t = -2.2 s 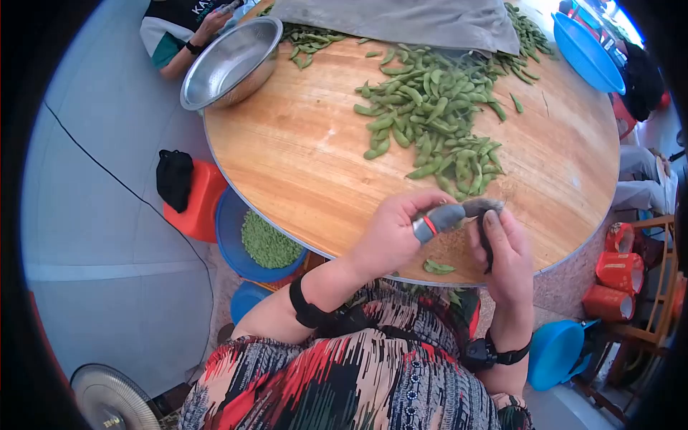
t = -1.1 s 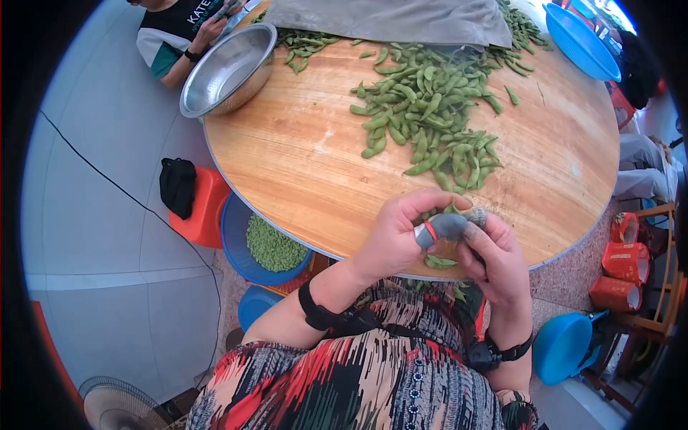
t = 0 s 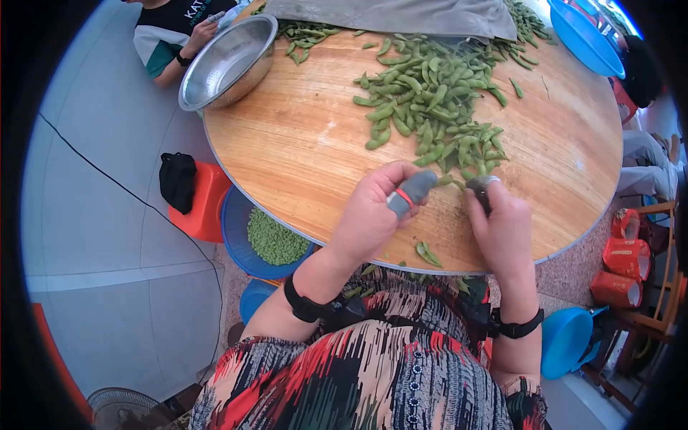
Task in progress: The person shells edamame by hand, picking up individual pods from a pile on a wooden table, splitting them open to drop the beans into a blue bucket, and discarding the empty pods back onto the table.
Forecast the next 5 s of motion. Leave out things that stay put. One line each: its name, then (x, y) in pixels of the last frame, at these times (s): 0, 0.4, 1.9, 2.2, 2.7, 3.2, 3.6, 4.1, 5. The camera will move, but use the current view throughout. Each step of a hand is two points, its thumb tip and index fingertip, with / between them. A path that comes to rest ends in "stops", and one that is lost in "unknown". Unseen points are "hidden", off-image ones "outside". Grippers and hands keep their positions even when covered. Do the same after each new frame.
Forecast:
small black-handled shelling knife: (480, 196) (475, 231) (472, 206) (466, 233) (479, 223) (485, 219) (469, 221) (488, 214) (484, 202)
green edamame pod: (449, 181) (460, 205) hidden hidden hidden hidden hidden hidden hidden
green edamame pod: hidden (471, 169) (441, 184) (437, 188) (443, 191) (453, 186) (463, 190) (470, 202) (460, 202)
left hand: (425, 184)/(430, 179) (456, 191)/(458, 189) (430, 202)/(433, 178) (436, 190)/(443, 183) (451, 208)/(454, 202) (470, 213)/(465, 185) (454, 198)/(472, 177) (463, 224)/(487, 185) (461, 217)/(473, 164)
right hand: (468, 198)/(475, 192) (474, 213)/(464, 228) (448, 200)/(449, 194) (469, 213)/(452, 220) (462, 217)/(455, 223) (468, 208)/(464, 214) (477, 212)/(468, 222) (470, 215)/(483, 210) (474, 193)/(467, 200)

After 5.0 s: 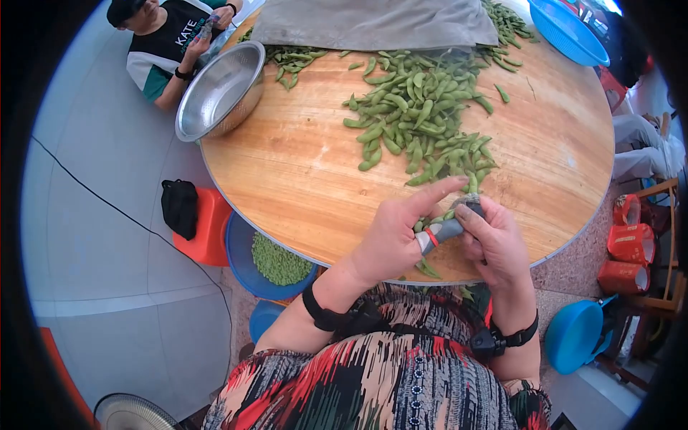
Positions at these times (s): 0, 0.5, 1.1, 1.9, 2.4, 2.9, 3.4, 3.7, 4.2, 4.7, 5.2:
small black-handled shelling knife: (474, 213) (479, 200) (484, 188) (500, 190) (460, 230) (471, 229) (481, 215) (487, 221) (493, 226) (499, 231) (498, 211)
green edamame pod: (449, 216) (456, 274) hidden hidden hidden hidden hidden hidden hidden hidden hidden
green edamame pod: hidden (477, 187) (470, 186) (472, 173) (433, 189) (433, 198) (453, 209) (456, 212) (454, 272) (464, 256) hidden
handful of shelled edamame beans: (421, 225) hidden hidden (416, 198) (418, 202) (420, 205) (433, 222) hidden hidden hidden (417, 201)
left hand: (452, 229)/(460, 178) (462, 261)/(466, 243) (425, 190)/(431, 175) (446, 198)/(441, 169) (433, 190)/(438, 189) (453, 216)/(448, 199) (455, 226)/(459, 192) (457, 236)/(468, 200) (455, 255)/(475, 222) (448, 223)/(451, 214) (440, 206)/(444, 194)
right hand: (463, 206)/(457, 213) (472, 226)/(470, 242) (487, 188)/(484, 176) (482, 183)/(484, 175) (458, 209)/(449, 220) (453, 217)/(452, 228) (463, 212)/(465, 205) (467, 221)/(467, 216) (475, 227)/(471, 236) (483, 242)/(480, 241) (482, 203)/(490, 194)

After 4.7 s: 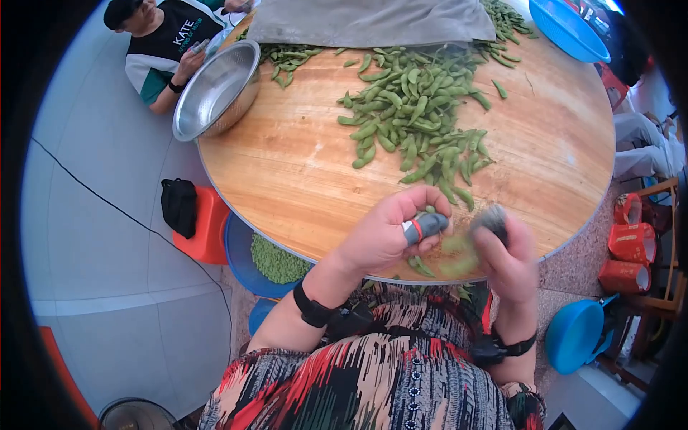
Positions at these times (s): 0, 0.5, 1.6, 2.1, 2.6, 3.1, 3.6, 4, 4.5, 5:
small black-handled shelling knife: (495, 230) (494, 209) (453, 243) (498, 167) (492, 224) (454, 246) (473, 231) (476, 251) (479, 230) (489, 223)
green edamame pod: (464, 197) (472, 191) (441, 230) (429, 204) hidden hidden hidden hidden hidden hidden
green edamame pod: hidden (483, 149) (483, 149) (481, 151) (463, 202) (440, 221) (445, 215) (449, 214) (449, 229) (458, 252)
handful of shelled edamame beans: hidden (411, 199) hidden hidden (425, 214) (413, 214) (423, 214) (430, 213) (434, 226) (420, 232)
left hand: (442, 221)/(445, 212) (434, 204)/(438, 191) (436, 220)/(439, 216) (430, 207)/(437, 202) (455, 225)/(461, 201) (441, 216)/(440, 207) (457, 234)/(454, 218) (446, 226)/(459, 207) (445, 235)/(448, 171) (449, 257)/(446, 239)
right hand: (477, 241)/(475, 240) (478, 201)/(486, 191) (451, 227)/(441, 232) (482, 166)/(490, 171) (476, 218)/(475, 217) (456, 230)/(449, 242) (456, 227)/(447, 223) (471, 223)/(459, 224) (453, 227)/(454, 221) (471, 234)/(467, 234)

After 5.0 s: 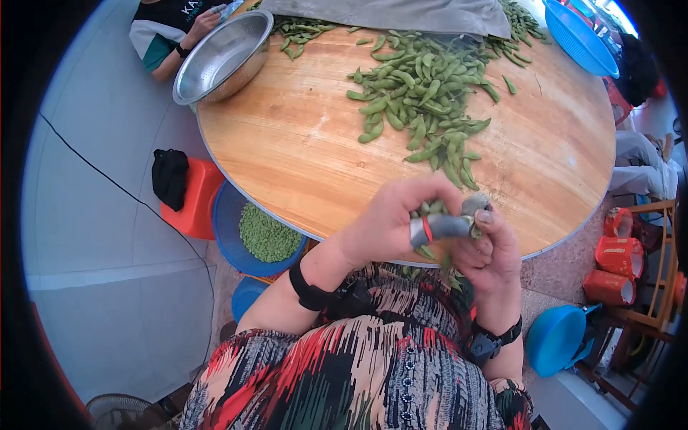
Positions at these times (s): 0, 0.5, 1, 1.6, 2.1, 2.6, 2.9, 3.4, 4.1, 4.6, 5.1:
small black-handled shelling knife: (495, 208) (504, 203) (509, 191) (477, 224) (465, 225) (471, 228) (490, 208) (513, 183) (476, 230) (471, 207) (496, 186)
green edamame pod: (468, 178) (468, 178) (482, 167) (468, 195) (452, 180) (465, 203) (470, 175) (466, 259) hidden hidden hidden
green edamame pod: hidden hidden hidden (476, 165) (476, 165) (476, 165) (476, 165) (487, 178) (462, 206) (459, 193) (456, 242)
handful of shelled edamame beans: (429, 209) (207, 211) hidden hidden hidden hidden hidden hidden hidden hidden hidden
handful of shelled edamame beans: hidden hidden hidden hidden hidden hidden hidden (429, 211) (428, 201) (427, 193) hidden
left hand: (457, 237)/(456, 218) (213, 200)/(205, 191) (360, 210)/(373, 186) (454, 195)/(459, 186) (444, 195)/(439, 188) (443, 194)/(449, 196) (453, 186)/(460, 175) (456, 221)/(470, 199) (458, 191)/(460, 185) (454, 197)/(459, 184) (445, 237)/(471, 228)
right hand: (479, 216)/(475, 215) (476, 207)/(480, 195) (493, 181)/(496, 175) (481, 199)/(464, 208) (464, 204)/(460, 224) (469, 208)/(458, 209) (467, 189)/(462, 198) (497, 178)/(494, 188) (473, 207)/(463, 217) (471, 202)/(468, 214) (485, 181)/(493, 184)

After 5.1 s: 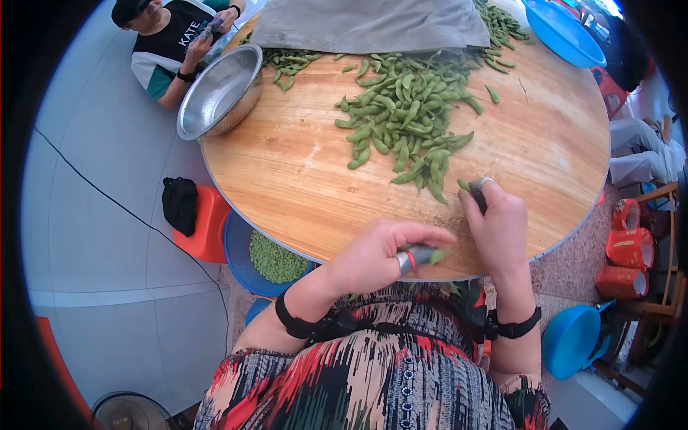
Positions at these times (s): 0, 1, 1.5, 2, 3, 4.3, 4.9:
small black-handled shelling knife: (478, 199) (456, 228) (445, 227) (479, 172) (480, 189) (462, 211) (459, 225)
green edamame pod: (464, 186) (436, 196) (433, 204) (411, 195) hidden hidden hidden
green edamame pod: hidden hidden hidden (437, 167) (436, 172) (427, 186) (429, 191)
handful of shelled edamame beans: hidden hidden hidden hidden (403, 218) (406, 199) hidden
left hand: (427, 252)/(452, 242) (431, 187)/(435, 181) (431, 193)/(431, 193) (404, 206)/(424, 186) (427, 211)/(434, 192) (436, 206)/(428, 183) (423, 190)/(432, 172)
right hand: (467, 195)/(475, 197) (460, 201)/(446, 217) (444, 202)/(433, 214) (452, 165)/(450, 176) (458, 186)/(462, 186) (441, 210)/(438, 205) (453, 199)/(443, 209)

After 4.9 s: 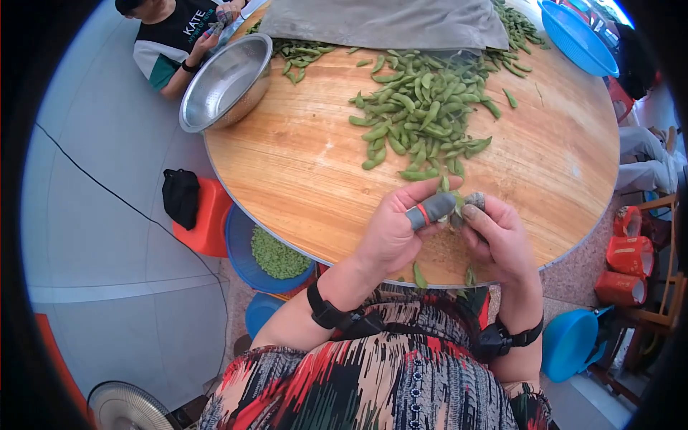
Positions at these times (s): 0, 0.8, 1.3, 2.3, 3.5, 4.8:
small black-handled shelling knife: (477, 233) (489, 217) (491, 224) (467, 203) hidden (464, 200)
green edamame pod: (450, 198) (466, 209) (463, 256) hidden hidden hidden
green edamame pod: (458, 167) (458, 167) (458, 167) (461, 175) (440, 218) (420, 282)
handful of shelled edamame beans: hidden hidden (435, 229) (394, 212) hidden hidden
left hand: (445, 198)/(453, 178) (453, 216)/(452, 208) (471, 248)/(469, 217) (409, 215)/(416, 201) (457, 230)/(458, 227) (433, 270)/(444, 264)
right hand: (473, 208)/(462, 217) (464, 213)/(466, 207) (471, 219)/(466, 227) (454, 210)/(467, 200) (458, 234)/(448, 242) (456, 202)/(455, 180)

